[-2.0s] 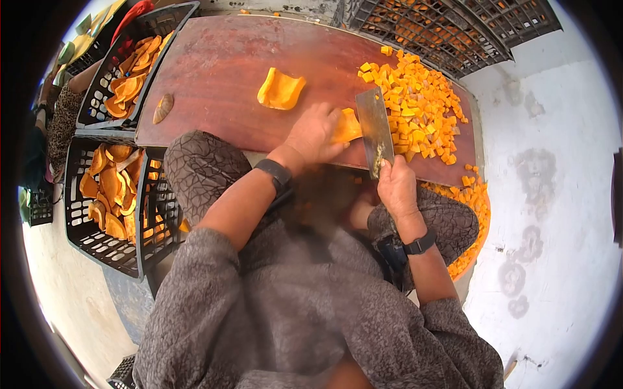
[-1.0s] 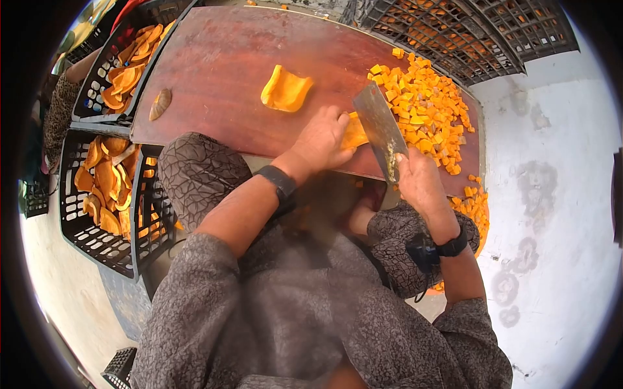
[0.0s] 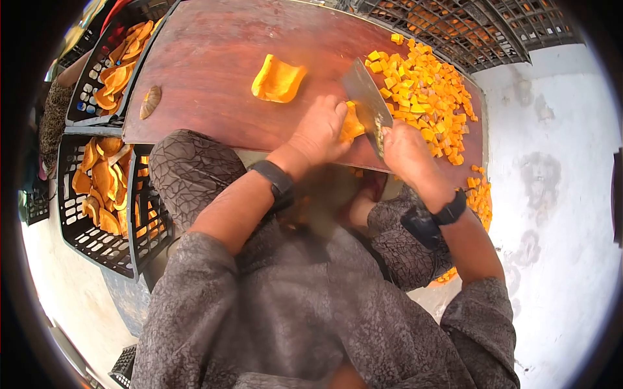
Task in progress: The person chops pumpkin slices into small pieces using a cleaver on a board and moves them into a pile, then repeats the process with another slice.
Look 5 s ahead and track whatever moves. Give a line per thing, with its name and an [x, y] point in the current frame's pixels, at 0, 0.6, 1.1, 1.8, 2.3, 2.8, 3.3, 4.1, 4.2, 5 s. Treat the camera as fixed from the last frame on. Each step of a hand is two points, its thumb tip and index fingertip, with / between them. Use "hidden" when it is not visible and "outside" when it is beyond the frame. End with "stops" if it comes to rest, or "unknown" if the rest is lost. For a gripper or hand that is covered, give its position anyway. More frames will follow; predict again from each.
steel cleaver: [368, 105] [370, 109] [370, 110] [376, 99] [380, 124] [373, 125] [369, 122] [359, 99] stops
left hand: [349, 138]/[348, 108] [347, 139]/[351, 107] [347, 140]/[351, 111] [342, 137]/[340, 92] [337, 141]/[333, 105] [336, 137]/[332, 100] [339, 139]/[335, 113] [338, 135]/[338, 108] [340, 135]/[340, 107] [339, 143]/[341, 109]
right hand: [384, 131]/[391, 135] [382, 140]/[389, 142] [379, 145]/[385, 148] [384, 129]/[390, 132] [394, 155]/[399, 162] [389, 159]/[395, 163] [383, 152]/[390, 154] [369, 127]/[376, 131] [370, 129]/[378, 132] [365, 131]/[371, 134]

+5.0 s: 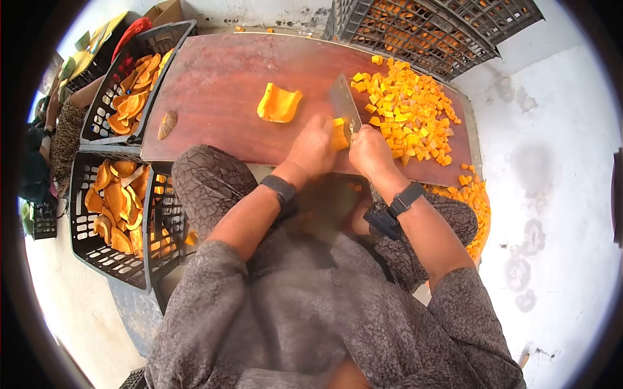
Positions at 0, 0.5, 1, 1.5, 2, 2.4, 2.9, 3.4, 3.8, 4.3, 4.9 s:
steel cleaver: [345, 107] [344, 100] [366, 108] [358, 124] [357, 124] [348, 110] [344, 101] [349, 110] [344, 106] [339, 90] [356, 112]
left hand: [333, 149]/[332, 120] [334, 145]/[331, 115] [338, 139]/[329, 106] [332, 134]/[330, 117] [334, 135]/[334, 123] [335, 135]/[335, 122] [336, 135]/[335, 123] [336, 135]/[333, 123] [335, 137]/[333, 123] stops
right hand: [354, 136]/[360, 138] [352, 127]/[356, 129] [376, 132]/[380, 139] [371, 148]/[378, 152] [370, 148]/[374, 151] [360, 128]/[366, 131] [354, 120]/[360, 121] [359, 139]/[361, 140] [353, 138]/[358, 139] [348, 123]/[352, 121] [366, 133]/[370, 140]

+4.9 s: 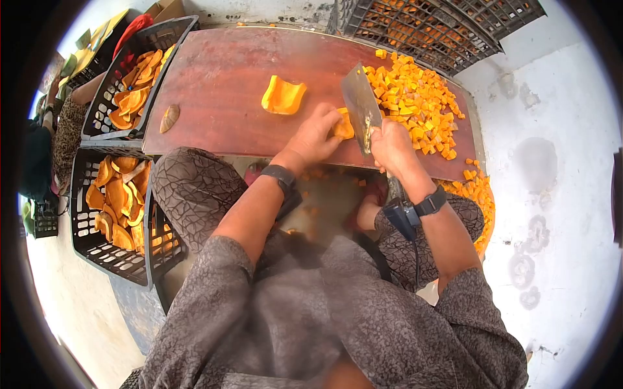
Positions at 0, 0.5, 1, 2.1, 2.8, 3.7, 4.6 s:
steel cleaver: [362, 107] [362, 119] [356, 112] [348, 98] [367, 107] [359, 121] [345, 103]
right hand: [372, 128]/[376, 136] [372, 138]/[378, 148] [368, 134]/[374, 142] [357, 126]/[362, 128] [373, 132]/[375, 137] [373, 147]/[379, 150] [358, 134]/[364, 136]

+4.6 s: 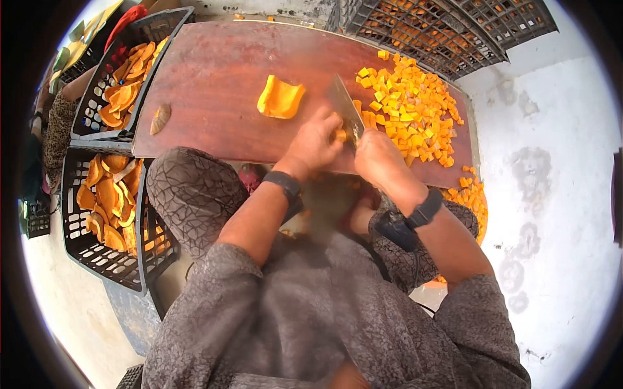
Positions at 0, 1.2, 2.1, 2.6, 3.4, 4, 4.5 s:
steel cleaver: [347, 110] [361, 107] [356, 132] [351, 121] [343, 106] [341, 95] [343, 103]
right hand: [359, 143]/[365, 145] [365, 139]/[367, 140] [364, 165]/[373, 169] [358, 159]/[364, 161] [354, 144]/[355, 142] [347, 128]/[351, 129] [352, 141]/[354, 139]

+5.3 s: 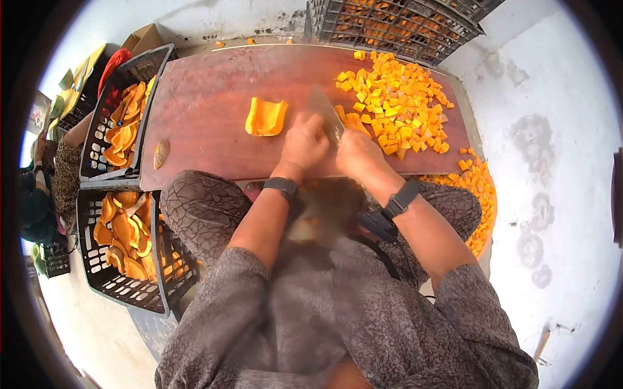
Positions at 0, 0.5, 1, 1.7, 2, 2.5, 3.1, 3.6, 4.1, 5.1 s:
steel cleaver: [326, 116] [329, 114] [347, 124] [348, 128] [354, 130] [353, 126] [341, 126] [345, 123] [385, 133] [376, 139]
left hand: [320, 136]/[320, 125] [321, 132]/[319, 125] [320, 135]/[320, 119] [322, 134]/[323, 122] [322, 135]/[324, 125] [333, 135]/[334, 123] [325, 134]/[327, 126] [312, 125]/[323, 116] [318, 135]/[320, 120] [323, 122]/[322, 108]
right hand: [343, 147]/[343, 147] [344, 149]/[346, 148] [359, 145]/[364, 150] [356, 159]/[362, 165] [359, 158]/[364, 168] [359, 156]/[367, 163] [350, 162]/[354, 162] [355, 151]/[361, 155] [392, 162]/[392, 168] [387, 166]/[389, 170]

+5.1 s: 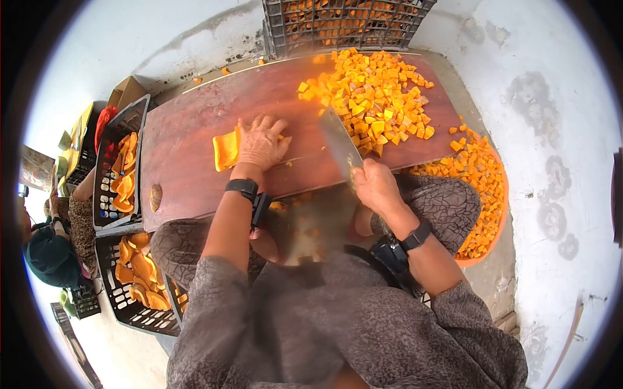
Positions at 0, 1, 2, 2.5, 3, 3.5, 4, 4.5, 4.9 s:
steel cleaver: [341, 144] [348, 133] [339, 128] [329, 132] [330, 131] [333, 140] [328, 149] [321, 135] [323, 140]
narrow pumpkin strip: hidden hidden [263, 135] [285, 146] [307, 158] [317, 156] stops
left hand: [287, 139]/[283, 125] [264, 143]/[262, 130] [284, 155]/[292, 142] [279, 152]/[278, 137] [304, 167]/[300, 149] [309, 166]/[309, 158] stops
right hand: [357, 169]/[363, 173] [361, 155]/[369, 157] [354, 157]/[363, 157] [348, 161]/[358, 161] [348, 162]/[358, 161] [352, 165]/[361, 165] [350, 173]/[358, 175] [339, 161]/[348, 161] [342, 165]/[352, 162]

